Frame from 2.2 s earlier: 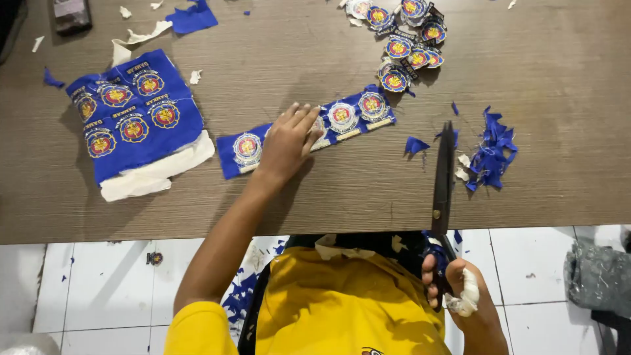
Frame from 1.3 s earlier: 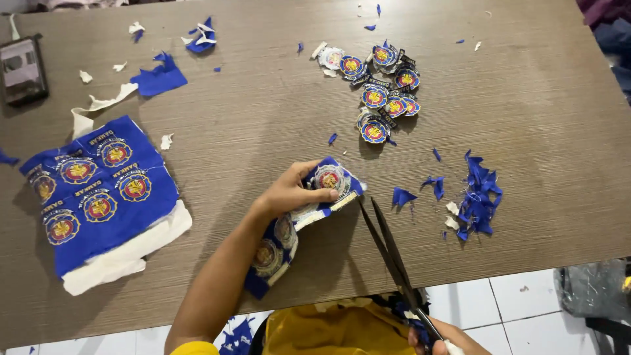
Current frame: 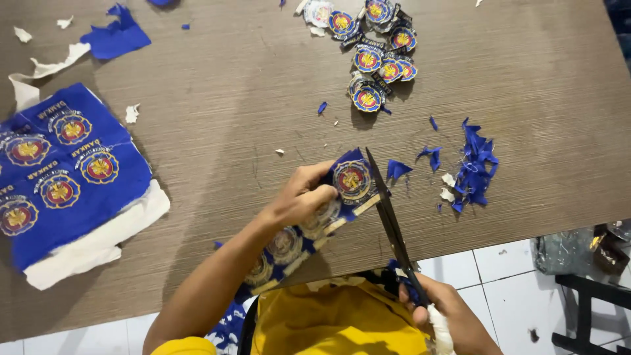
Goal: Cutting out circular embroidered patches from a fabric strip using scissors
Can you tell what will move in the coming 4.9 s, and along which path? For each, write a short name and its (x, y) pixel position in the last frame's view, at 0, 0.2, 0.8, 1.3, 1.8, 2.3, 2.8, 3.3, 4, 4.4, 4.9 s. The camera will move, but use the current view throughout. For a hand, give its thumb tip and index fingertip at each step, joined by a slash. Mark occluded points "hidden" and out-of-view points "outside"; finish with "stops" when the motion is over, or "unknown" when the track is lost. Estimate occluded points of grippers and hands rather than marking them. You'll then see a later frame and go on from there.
large black scissors: (396, 242) (387, 244) (382, 247) (383, 243) (386, 242) (384, 243) (383, 243) (386, 246) (387, 246) (388, 239) (388, 238)
blue fabric strip with embroidered patches: (306, 225) (300, 228) (300, 226) (299, 227) (295, 226) (296, 225) (295, 227) (295, 229) (294, 231) (308, 243) (308, 242)
left hand: (336, 190)/(354, 174) (356, 197)/(352, 192) (348, 185)/(340, 189) (349, 191)/(338, 194) (347, 188)/(341, 192) (347, 187)/(341, 193) (346, 187)/(342, 192) (344, 190)/(340, 193) (344, 186)/(342, 191) (358, 195)/(353, 197) (355, 190)/(347, 199)
right hand: (407, 288)/(404, 298) (402, 294)/(398, 300) (396, 297)/(387, 297) (396, 301)/(392, 303) (425, 303)/(398, 302) (399, 294)/(397, 301) (392, 297)/(400, 303) (395, 304)/(406, 305) (398, 295)/(410, 307) (408, 296)/(399, 299) (392, 285)/(399, 295)

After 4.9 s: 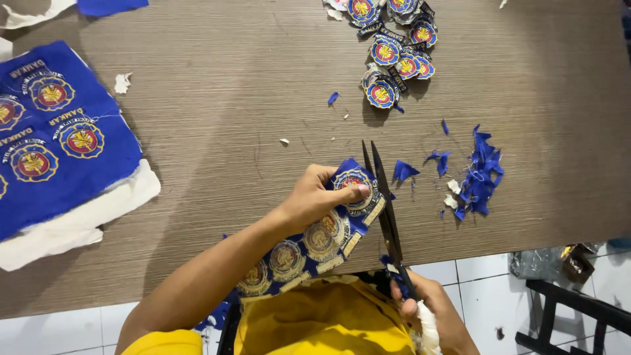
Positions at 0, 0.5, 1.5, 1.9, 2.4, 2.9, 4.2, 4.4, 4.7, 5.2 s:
large black scissors: (391, 239) (391, 240) (409, 231) (458, 164) (501, 178) (505, 187) (467, 177) (455, 176) (479, 167) (447, 284)
blue fabric strip with embroidered patches: (314, 240) (313, 238) (313, 240) (317, 251) (332, 234) (322, 220) (327, 217) (333, 222) (335, 232) (320, 234)
left hand: (368, 189)/(358, 198) (365, 190)/(356, 197) (372, 198)/(369, 200) (374, 193)/(363, 216) (345, 171)/(347, 143) (359, 222)/(357, 199) (415, 317)/(390, 304) (384, 274)/(377, 210) (368, 247)/(367, 231) (353, 222)/(351, 206)
right hand: (393, 288)/(397, 297) (402, 298)/(402, 302) (415, 287)/(406, 286) (394, 212)/(401, 218) (422, 211)/(433, 215) (415, 224)/(438, 225) (417, 238)/(432, 230) (418, 240)/(431, 229) (441, 223)/(446, 219) (482, 344)/(455, 342)

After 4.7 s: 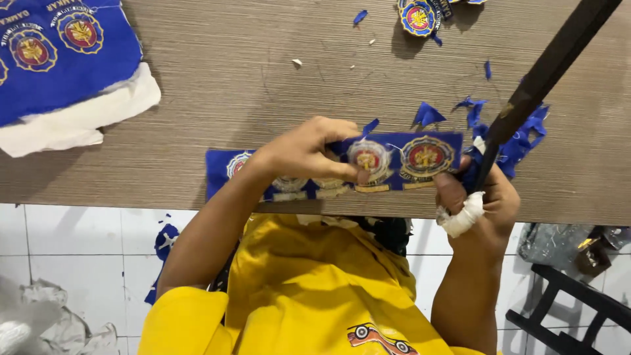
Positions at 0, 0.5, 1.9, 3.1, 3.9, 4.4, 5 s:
large black scissors: (513, 110) (445, 241) (407, 230) (405, 227) (405, 227) (408, 232) (409, 234)
blue fabric strip with embroidered patches: (333, 166) (313, 160) (315, 175) (359, 182) (351, 185) (347, 187) (321, 201)
left hand: (364, 183)/(367, 168) (351, 151)/(353, 135) (348, 168)/(351, 154) (372, 187)/(363, 138) (364, 192)/(360, 138) (360, 189)/(351, 116) (364, 199)/(379, 145)
right hand: (453, 173)/(459, 169) (468, 301)/(440, 298) (436, 299)/(431, 298) (421, 293)/(401, 290) (422, 295)/(411, 291) (419, 300)/(421, 295) (439, 303)/(423, 304)

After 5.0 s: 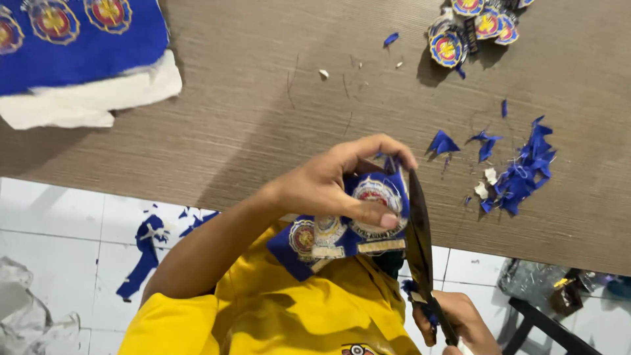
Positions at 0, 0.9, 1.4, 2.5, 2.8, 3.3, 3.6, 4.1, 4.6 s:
large black scissors: (420, 261) (439, 234) (478, 209) (452, 268) (447, 264) (443, 264) stops
blue fabric strip with embroidered patches: (345, 219) (349, 190) (380, 172) (378, 182) (377, 188) (373, 191) (371, 192) (374, 194) (375, 195)
left hand: (391, 223)/(411, 171) (416, 175)/(415, 106) (409, 143)/(419, 124) (391, 216)/(407, 164) (389, 224)/(410, 172) (389, 224)/(410, 141) (394, 219)/(407, 137) stops
right hand: (450, 338)/(425, 333) (456, 306)/(435, 306) (464, 289)/(433, 269) (490, 337)/(436, 313) (484, 331)/(439, 313) (481, 327)/(459, 332) (473, 319)/(456, 328) (473, 323)/(458, 331) (478, 331)/(440, 314)

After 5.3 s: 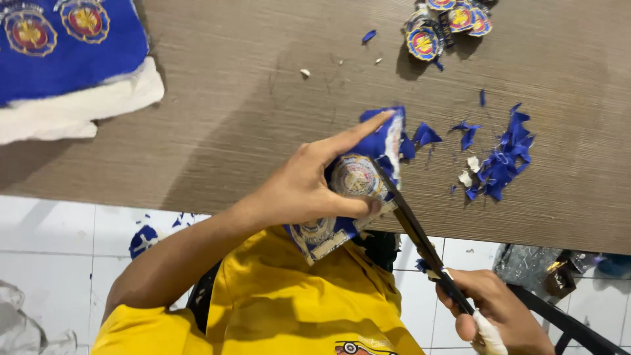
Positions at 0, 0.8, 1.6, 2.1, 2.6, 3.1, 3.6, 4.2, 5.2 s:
large black scissors: (424, 247) (409, 229) (404, 230) (404, 231) (408, 231) (409, 233) (412, 239) (409, 246) (424, 216)
blue fabric strip with embroidered patches: (353, 185) (377, 173) (368, 183) (365, 188) (372, 186) (363, 194) (346, 196) (336, 205) (332, 184)
left hand: (369, 207)/(389, 112) (381, 172)/(382, 164) (386, 185)/(377, 182) (384, 183)/(374, 185) (387, 184)/(382, 184) (386, 188)/(374, 190) (377, 194)/(364, 164) (383, 210)/(388, 189) (357, 181)/(338, 149)
right hand: (473, 318)/(451, 309) (453, 318)/(405, 296) (435, 312)/(402, 298) (438, 311)/(411, 302) (438, 309)/(412, 304) (438, 313)/(421, 306) (436, 317)/(434, 312) (452, 318)/(411, 294) (416, 279)/(416, 283)

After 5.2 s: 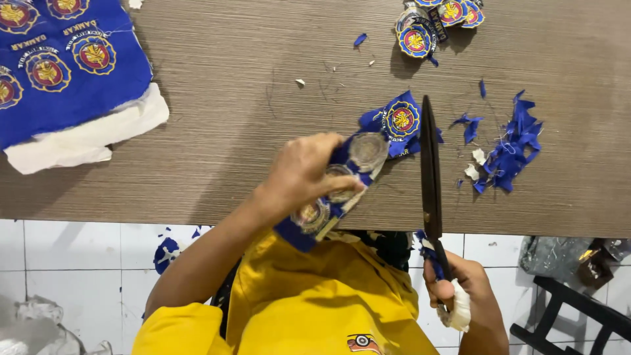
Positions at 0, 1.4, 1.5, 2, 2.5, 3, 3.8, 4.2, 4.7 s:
large black scissors: (432, 212) (414, 250) (412, 250) (406, 246) stops
blue fabric strip with embroidered patches: (335, 187) (338, 180) (341, 180) (344, 183) (342, 184) (344, 179) (348, 169) (347, 171) (348, 175)
left hand: (359, 183)/(338, 153) (340, 205)/(373, 122) (343, 205)/(378, 130) (345, 212)/(380, 135) (341, 212)/(377, 138) (359, 213)/(368, 126) (371, 216)/(353, 115) (372, 218)/(353, 116) (369, 221)/(358, 121)
right hand: (428, 277)/(428, 281) (466, 321)/(438, 291) (466, 325)/(437, 291) (461, 326)/(434, 308) (459, 325)/(447, 317) (442, 317)/(433, 316) (433, 320)/(417, 317) (433, 322)/(420, 315) (429, 321)/(423, 316)

